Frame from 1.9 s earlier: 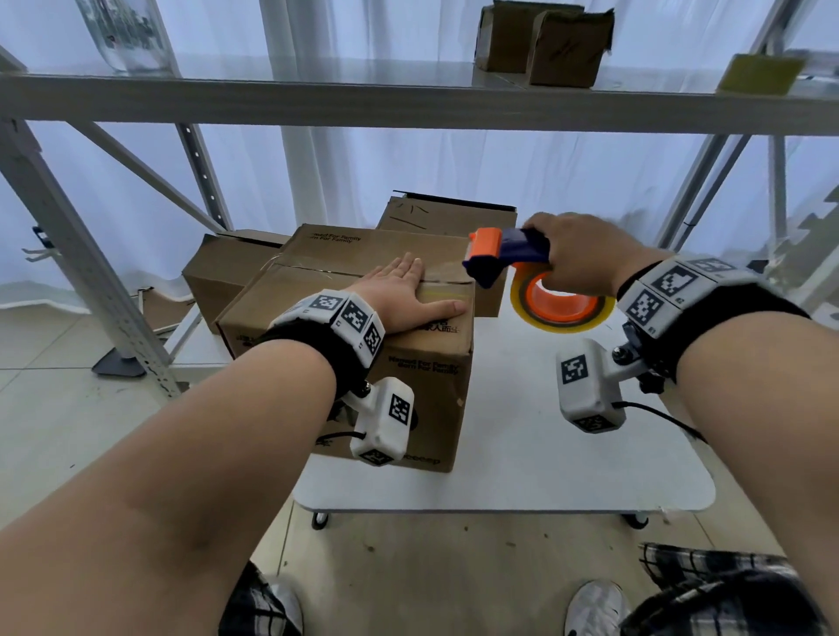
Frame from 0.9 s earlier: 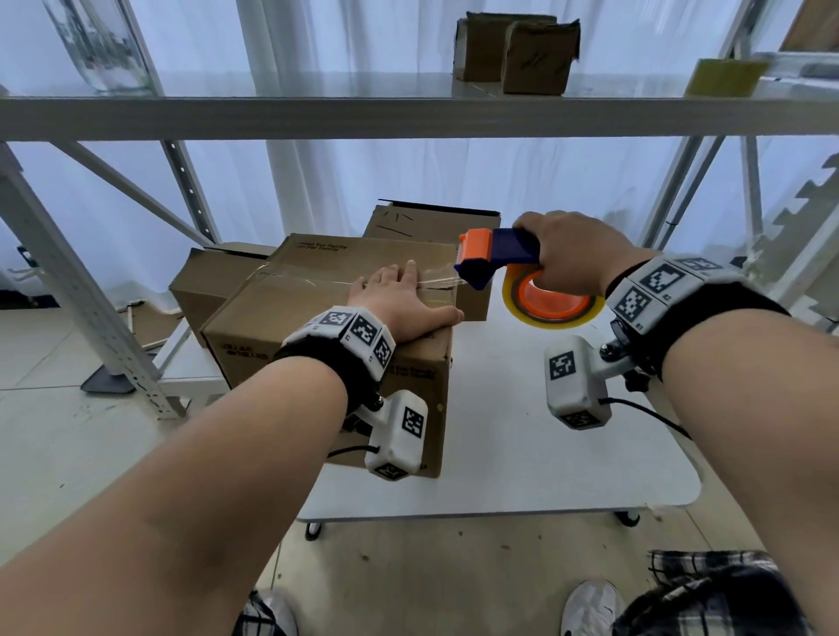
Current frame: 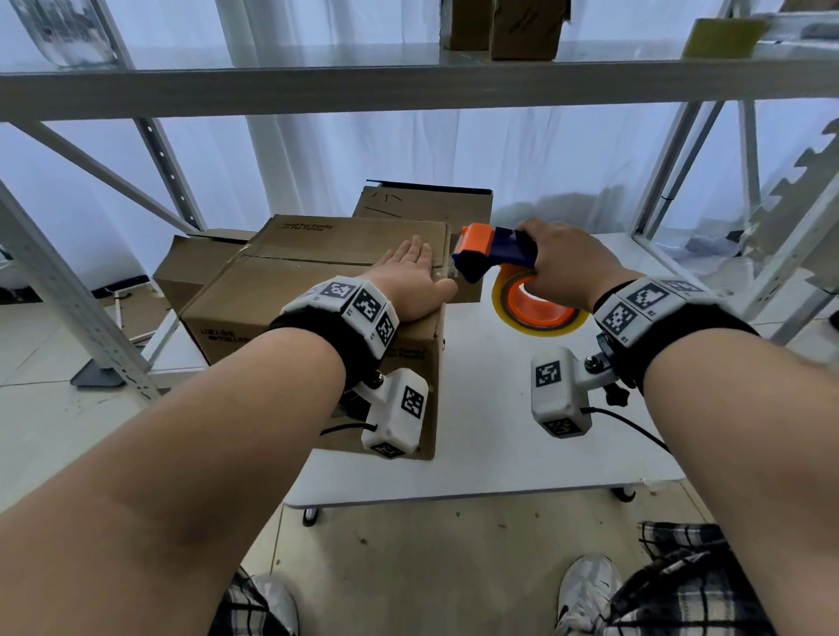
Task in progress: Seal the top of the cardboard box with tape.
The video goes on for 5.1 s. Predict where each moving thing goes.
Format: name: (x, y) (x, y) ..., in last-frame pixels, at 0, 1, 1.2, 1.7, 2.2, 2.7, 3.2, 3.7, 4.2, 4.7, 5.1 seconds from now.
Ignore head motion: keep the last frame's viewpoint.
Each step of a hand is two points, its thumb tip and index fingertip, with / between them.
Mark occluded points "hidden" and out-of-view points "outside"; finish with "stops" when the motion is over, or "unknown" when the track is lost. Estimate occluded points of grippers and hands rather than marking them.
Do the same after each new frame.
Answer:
large printed cardboard box: (325, 312) (323, 298) (323, 297) (327, 286) (328, 279) (332, 275) (346, 276) (346, 276) (350, 272) (359, 272) (359, 272)
orange and blue tape dispenser: (519, 275) (516, 283) (538, 306) (528, 302) (540, 320) (516, 331) (503, 347) (532, 352) (533, 346) (517, 358) (489, 346)
left hand: (447, 283)/(426, 246) (430, 293)/(416, 243) (427, 294)/(418, 243) (408, 282)/(421, 238) (400, 277)/(415, 233) (402, 274)/(429, 236) (406, 276)/(425, 233) (414, 285)/(434, 244) (421, 276)/(449, 241) (419, 269)/(450, 246) (424, 269)/(452, 246)
right hand: (529, 276)/(516, 241) (525, 290)/(516, 252) (550, 312)/(541, 274) (536, 302)/(531, 266) (550, 323)/(550, 289) (523, 308)/(512, 293) (506, 324)/(501, 307) (532, 321)/(523, 303) (537, 322)/(528, 301) (525, 334)/(517, 319) (491, 326)/(499, 324)

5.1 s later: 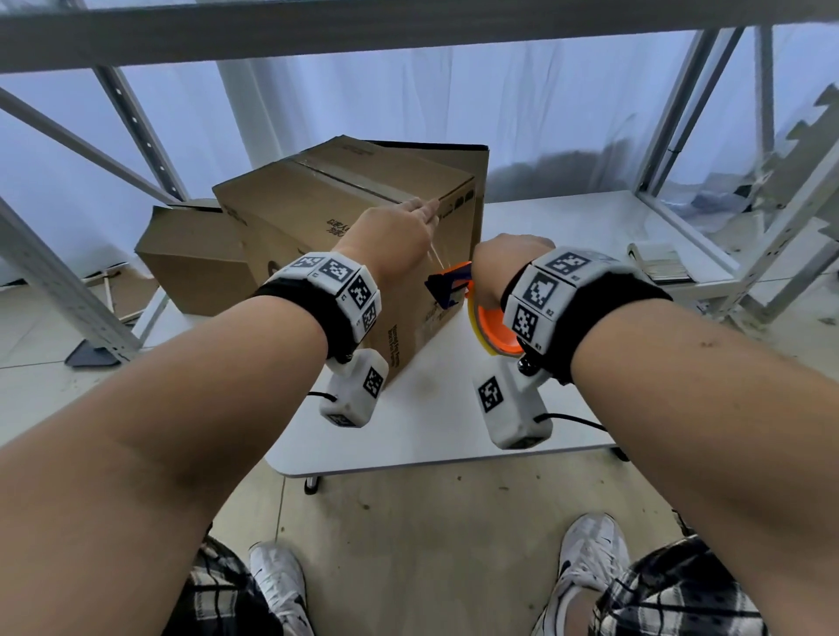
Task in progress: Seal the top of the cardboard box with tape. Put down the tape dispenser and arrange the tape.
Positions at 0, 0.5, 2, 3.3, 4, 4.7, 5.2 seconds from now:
large printed cardboard box: (343, 233) (339, 233) (401, 263) (403, 260) (409, 258) (404, 256) (395, 261)
orange and blue tape dispenser: (482, 304) (519, 342) (510, 350) stops
left hand: (412, 227)/(442, 202) (402, 236)/(431, 203) (405, 255)/(423, 231) (409, 245)/(424, 209) (429, 253)/(424, 207) (384, 219)/(377, 198) (393, 234)/(372, 213)
right hand: (486, 286)/(495, 284) (526, 326)/(527, 315) (430, 244)/(427, 263) (428, 256)/(428, 269) (447, 292)/(473, 289) (416, 295)/(425, 218) (460, 263)/(461, 194)

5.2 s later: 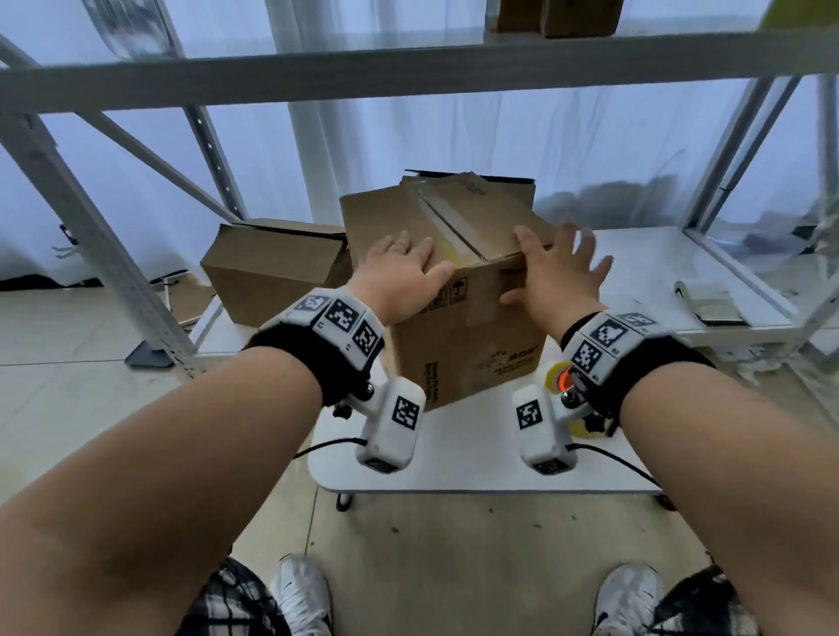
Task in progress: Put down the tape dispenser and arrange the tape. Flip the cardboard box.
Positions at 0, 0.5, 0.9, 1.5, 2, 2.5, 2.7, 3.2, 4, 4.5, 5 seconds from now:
large printed cardboard box: (448, 288) (450, 288) (429, 290) (417, 293) (413, 293) (412, 300) (419, 303) (410, 302) (416, 300) (420, 304) (420, 321)
left hand: (451, 264)/(429, 242) (480, 243)/(490, 234) (456, 247)/(455, 231) (471, 246)/(466, 226) (467, 245)/(474, 229) (419, 244)/(416, 226) (395, 250)/(396, 232) (363, 242)/(354, 224) (389, 251)/(391, 241) (338, 251)/(322, 240) (323, 269)/(311, 265)
right hand: (511, 294)/(516, 228) (509, 228)/(513, 241) (460, 245)/(493, 225) (487, 240)/(482, 225) (494, 237)/(507, 214) (427, 255)/(451, 233) (442, 254)/(447, 234) (429, 252)/(454, 228) (436, 250)/(454, 224) (437, 235)/(456, 225) (402, 329)/(349, 283)

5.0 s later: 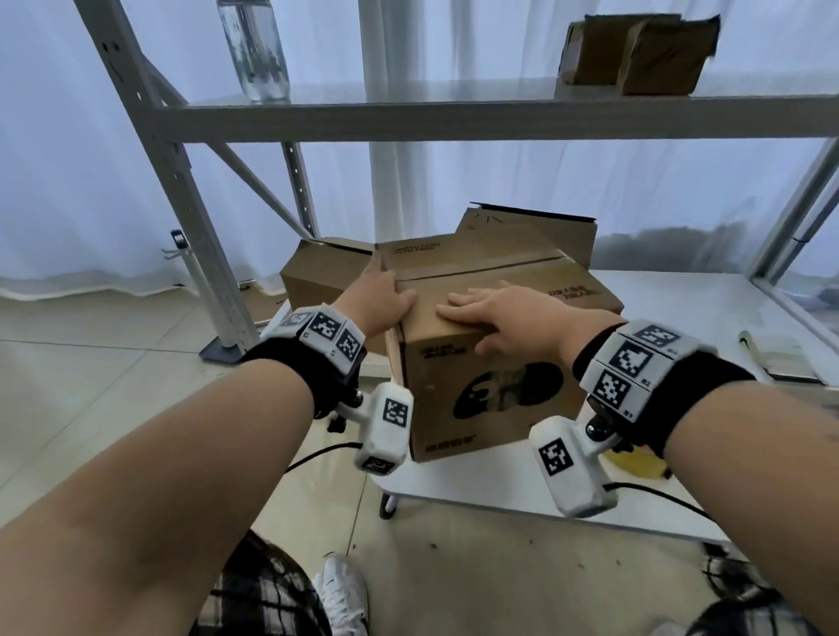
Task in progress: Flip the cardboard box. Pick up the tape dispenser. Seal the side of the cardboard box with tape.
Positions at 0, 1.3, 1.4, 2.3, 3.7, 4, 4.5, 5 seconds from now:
large printed cardboard box: (488, 341) (521, 299) stops
orange and blue tape dispenser: (637, 456) (637, 456) (637, 456) (679, 392) (524, 334) (527, 319) (584, 298) (573, 254)
left hand: (408, 287)/(394, 282) (557, 316)/(556, 285) (574, 332)/(577, 308) (579, 334)/(579, 331) (469, 310)/(471, 319) (469, 287)/(459, 293) (408, 257)/(402, 266) (418, 255)/(416, 282)
right hand: (476, 346)/(432, 301) (636, 328)/(657, 297) (642, 369)/(670, 350) (667, 403)/(677, 375) (513, 355)/(518, 307) (500, 328)/(506, 281) (550, 297)/(535, 231) (538, 254)/(509, 224)

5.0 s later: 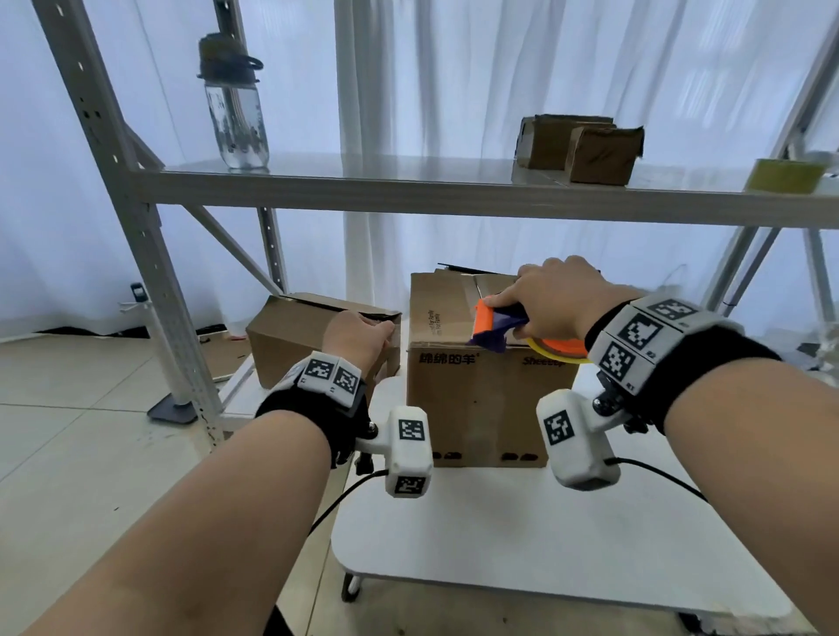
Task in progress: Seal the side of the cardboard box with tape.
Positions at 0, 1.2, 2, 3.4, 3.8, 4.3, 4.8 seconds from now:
left hand: (389, 321)/(387, 348) (405, 356)/(405, 375) (410, 359)/(435, 332) (434, 333)/(437, 336) (435, 352)/(439, 320) (458, 353)/(450, 330) (435, 352)/(441, 320)

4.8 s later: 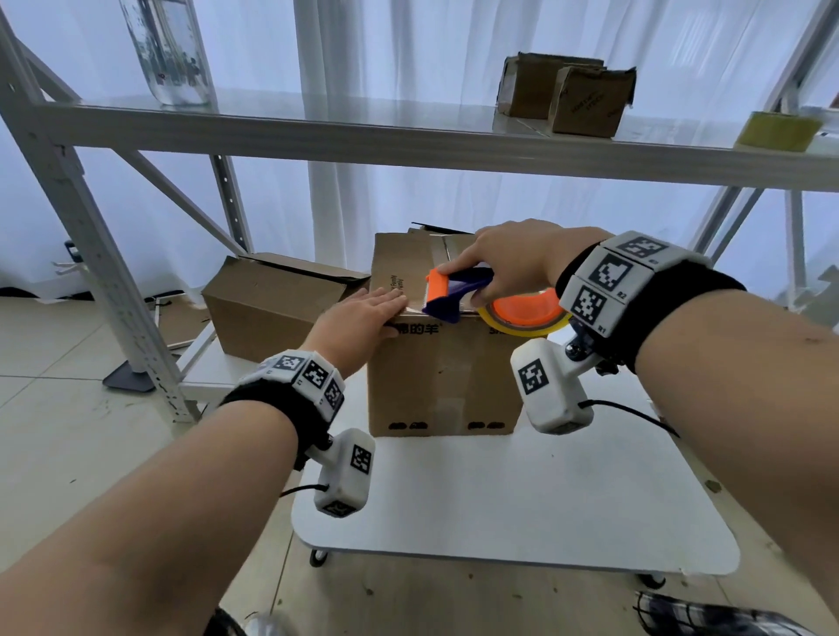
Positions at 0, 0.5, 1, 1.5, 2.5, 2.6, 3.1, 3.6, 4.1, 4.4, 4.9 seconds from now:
large printed cardboard box: (446, 334) (442, 332) (444, 335) (444, 333) (423, 332) (424, 333) (426, 333) (431, 333) (430, 333) (431, 334) (437, 333)
orange and blue tape dispenser: (498, 299) (519, 301) (512, 303) (512, 305) (477, 307) (479, 308) (523, 311) (524, 312) (519, 312) (519, 313) (559, 316)
left hand: (399, 322)/(407, 286) (390, 318)/(401, 283) (419, 324)/(413, 285) (455, 343)/(447, 283) (400, 314)/(412, 274) (406, 315)/(417, 281) (407, 315)/(415, 281) (456, 339)/(455, 287) (442, 344)/(442, 284) (441, 330)/(443, 285) (436, 334)/(442, 288)
right hand: (465, 295)/(431, 264) (495, 301)/(452, 269) (483, 299)/(448, 271) (484, 302)/(448, 276) (462, 302)/(425, 283) (467, 306)/(429, 282) (509, 312)/(463, 279) (511, 314)/(469, 282) (501, 310)/(466, 280) (496, 317)/(462, 278) (541, 319)/(502, 279)

